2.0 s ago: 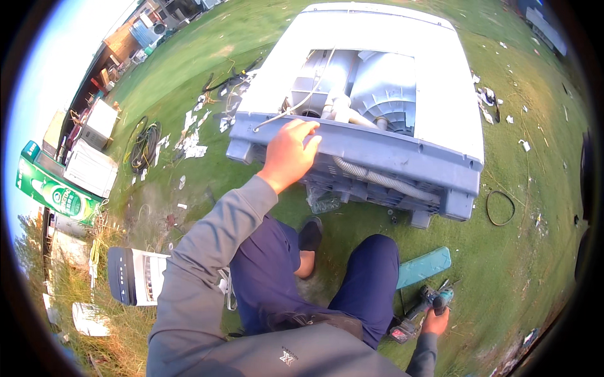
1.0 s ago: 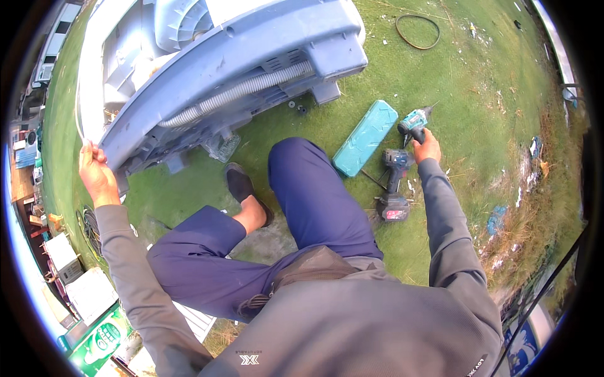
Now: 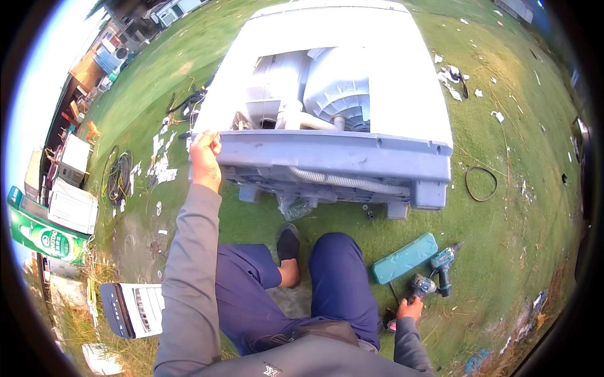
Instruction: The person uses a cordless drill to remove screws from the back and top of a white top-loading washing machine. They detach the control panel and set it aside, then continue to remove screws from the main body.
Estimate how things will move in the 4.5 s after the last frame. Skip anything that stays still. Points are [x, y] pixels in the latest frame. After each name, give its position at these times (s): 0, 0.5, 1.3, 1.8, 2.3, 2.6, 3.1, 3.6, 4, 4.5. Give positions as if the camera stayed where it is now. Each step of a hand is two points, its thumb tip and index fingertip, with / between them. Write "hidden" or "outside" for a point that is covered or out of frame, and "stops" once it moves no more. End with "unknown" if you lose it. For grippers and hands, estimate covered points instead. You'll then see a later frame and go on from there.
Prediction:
dark gray impact wrench: [415, 296] [418, 294] [415, 298] [395, 305] stops
white power cord: [245, 98] [252, 98] [268, 105] [262, 105] [255, 120] [257, 123] [254, 135] [266, 123] stops
left hand: [211, 127]/[215, 131] [226, 131]/[226, 132] [245, 138]/[244, 137] [237, 141]/[237, 136] [247, 149]/[245, 137] [251, 153]/[249, 138] [249, 159]/[248, 146] [186, 161]/[187, 151] [211, 246]/[213, 245] [217, 257]/[220, 257]
right hand: [404, 301]/[412, 297] [408, 294]/[422, 297] [413, 295]/[425, 297] [433, 285]/[442, 284] [436, 214]/[436, 213] [376, 222]/[381, 215] [371, 211]/[374, 207] [373, 217]/[375, 216] [368, 228]/[372, 221] [372, 226]/[377, 223]

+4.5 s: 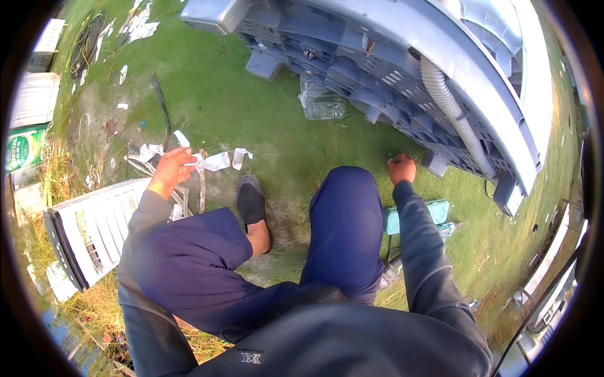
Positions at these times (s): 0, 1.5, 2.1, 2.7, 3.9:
left hand: [189, 152]/[191, 151] [190, 124]/[192, 128] [155, 26]/[151, 13] [279, 10]/[249, 19] outside
right hand: [389, 160]/[395, 160] [437, 191]/[440, 185] [467, 100]/[477, 83] [328, 322]/[344, 302] unknown

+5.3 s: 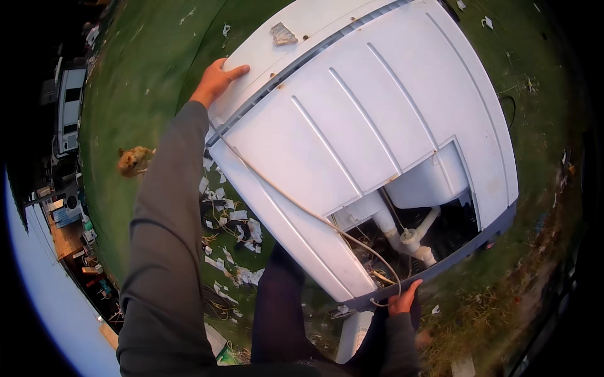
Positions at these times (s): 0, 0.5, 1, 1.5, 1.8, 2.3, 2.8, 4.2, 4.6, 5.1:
white twin-tub washing machine: [363, 151] [356, 150] [348, 165] [354, 146] [350, 149] [343, 144] [358, 142] [431, 272] [444, 266] [430, 289]
left hand: [250, 69]/[235, 63] [240, 76]/[226, 69] [215, 55]/[208, 77] [214, 43]/[207, 65] [206, 59]/[189, 90] [160, 83]/[152, 115] [109, 138]/[121, 141] outside outside outside
right hand: [421, 281]/[405, 278] [420, 279]/[406, 276] [422, 280]/[410, 275] [419, 277]/[404, 273] [422, 279]/[410, 274] [420, 279]/[408, 271] [413, 272]/[399, 267] unknown

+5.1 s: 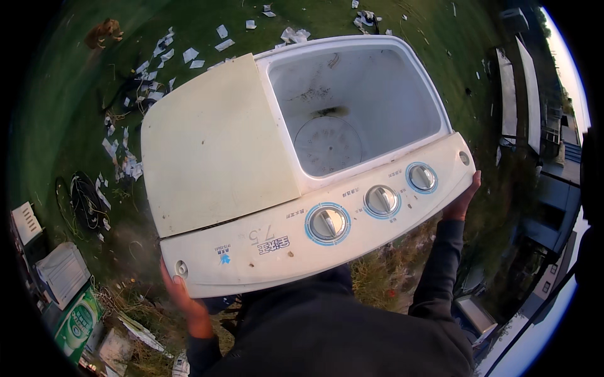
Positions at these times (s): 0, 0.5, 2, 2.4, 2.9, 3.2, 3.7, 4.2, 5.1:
white twin-tub washing machine: [302, 165] [285, 152] [278, 103] [257, 82] [257, 78] [260, 82] [257, 89] stops
left hand: [173, 278]/[167, 254] [215, 307]/[206, 282] [136, 244]/[135, 217] [76, 156]/[88, 142] [119, 192]/[130, 172] [127, 200]/[136, 183] [132, 213]/[145, 192] [267, 276]/[267, 278] [228, 207]/[222, 207]
right hand: [479, 172]/[460, 155] [472, 59]/[443, 52] [456, 63]/[448, 57] [426, 120]/[428, 111] [418, 46]/[417, 41] [422, 61]/[419, 57] [414, 93]/[422, 89] [370, 240]/[375, 232] [339, 213]/[340, 215]

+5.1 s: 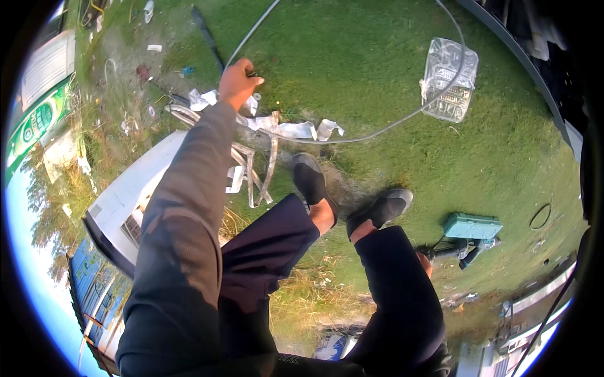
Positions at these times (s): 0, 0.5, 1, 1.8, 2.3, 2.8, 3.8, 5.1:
teal cordless drill: [479, 248] [479, 248] [479, 248] [474, 244] [423, 330] hidden hidden hidden
left hand: [257, 80]/[247, 73] [227, 75]/[225, 76] [212, 70]/[210, 70] [309, 270]/[316, 264] outside unknown
right hand: [413, 253]/[409, 253] [429, 250]/[430, 254] [445, 246]/[448, 250] [465, 248]/[464, 256] [417, 324]/[415, 320] unknown

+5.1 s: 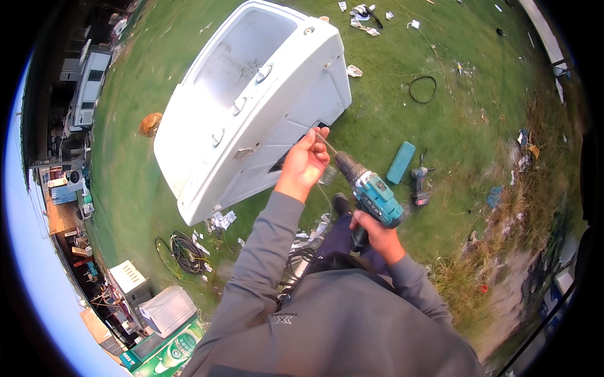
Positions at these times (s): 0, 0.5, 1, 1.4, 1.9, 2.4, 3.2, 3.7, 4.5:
teal cordless drill: [374, 196] [386, 189] [392, 166] [390, 122] [385, 112] stops
small metal screw: [315, 133] [326, 124] [338, 112] [339, 71] [330, 64] [331, 64] [336, 57] stops
left hand: [310, 131]/[317, 131] [318, 116]/[324, 118] [331, 102]/[337, 104] [335, 69]/[340, 68] [329, 65]/[333, 63] [329, 65]/[335, 63] [315, 164]/[315, 153] [299, 67]/[281, 49] [295, 73]/[294, 49]
right hand: [358, 214]/[354, 204] [372, 207]/[365, 194] [380, 180]/[375, 173] [380, 129]/[370, 126] [376, 119]/[367, 117] [376, 118]/[371, 120] stops

